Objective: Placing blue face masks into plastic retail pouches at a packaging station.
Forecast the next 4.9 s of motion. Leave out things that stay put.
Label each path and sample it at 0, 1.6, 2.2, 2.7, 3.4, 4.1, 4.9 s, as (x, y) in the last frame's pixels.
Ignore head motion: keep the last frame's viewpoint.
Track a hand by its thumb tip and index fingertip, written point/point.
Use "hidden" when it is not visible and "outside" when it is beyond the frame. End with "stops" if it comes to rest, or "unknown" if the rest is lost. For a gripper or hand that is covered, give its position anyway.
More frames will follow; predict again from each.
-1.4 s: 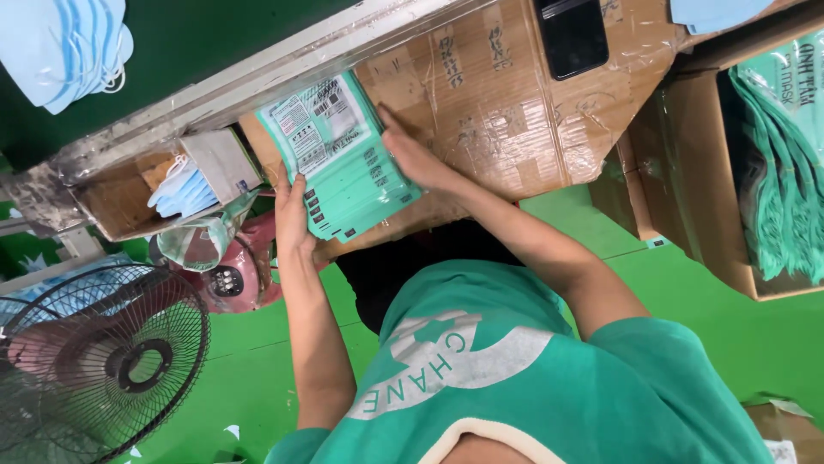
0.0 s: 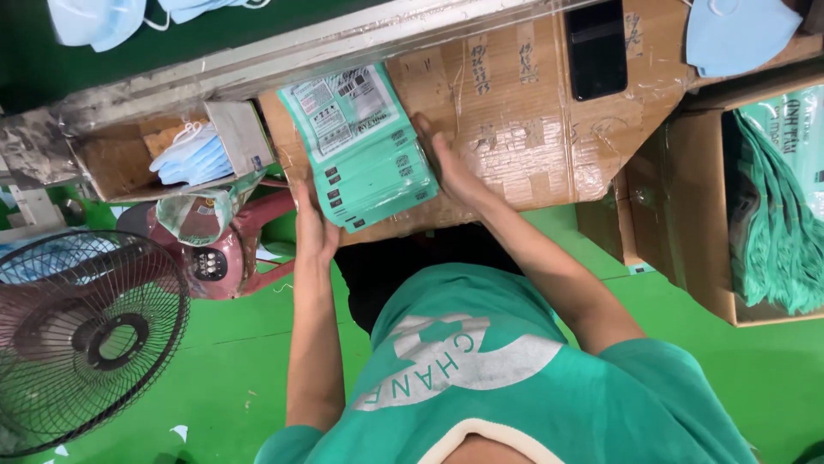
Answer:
stack of green plastic pouches: (359, 144) (319, 143) stops
stack of blue face masks: (206, 6) hidden (436, 141) (432, 146) (163, 357) (147, 328) (455, 210)
right hand: (436, 130)/(417, 112) (448, 109)/(460, 64) (462, 148)/(491, 84) (470, 144)/(480, 93) (151, 188)/(150, 186) (231, 194)/(230, 187) (465, 205)/(503, 139)

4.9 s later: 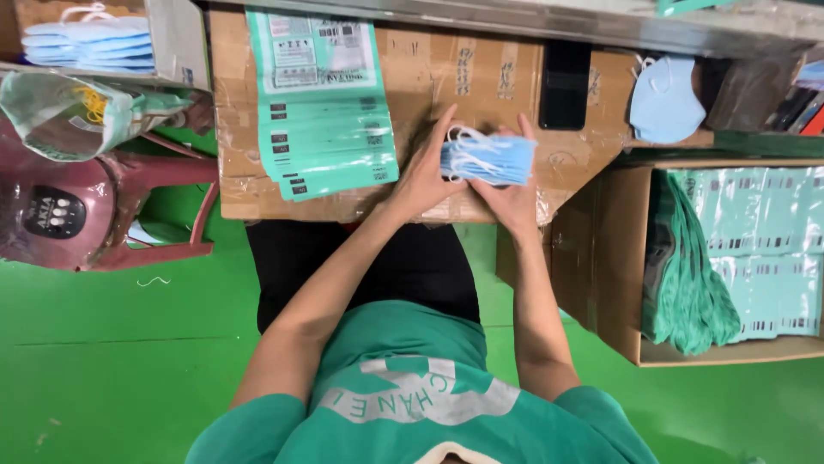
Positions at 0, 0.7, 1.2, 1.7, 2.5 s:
stack of blue face masks: (487, 159) (490, 118) (359, 96) (380, 117) (431, 75)
green and clear plastic pouch: hidden (307, 86) (260, 57) (293, 30) (394, 60)
left hand: (467, 177)/(453, 102) (328, 98)/(326, 95) (315, 73)/(312, 65) (337, 132)/(333, 119) (418, 149)/(405, 121)
right hand: (464, 175)/(518, 117) (511, 123)/(513, 96) (373, 82)/(382, 49) (389, 107)/(401, 86) (450, 147)/(442, 128)

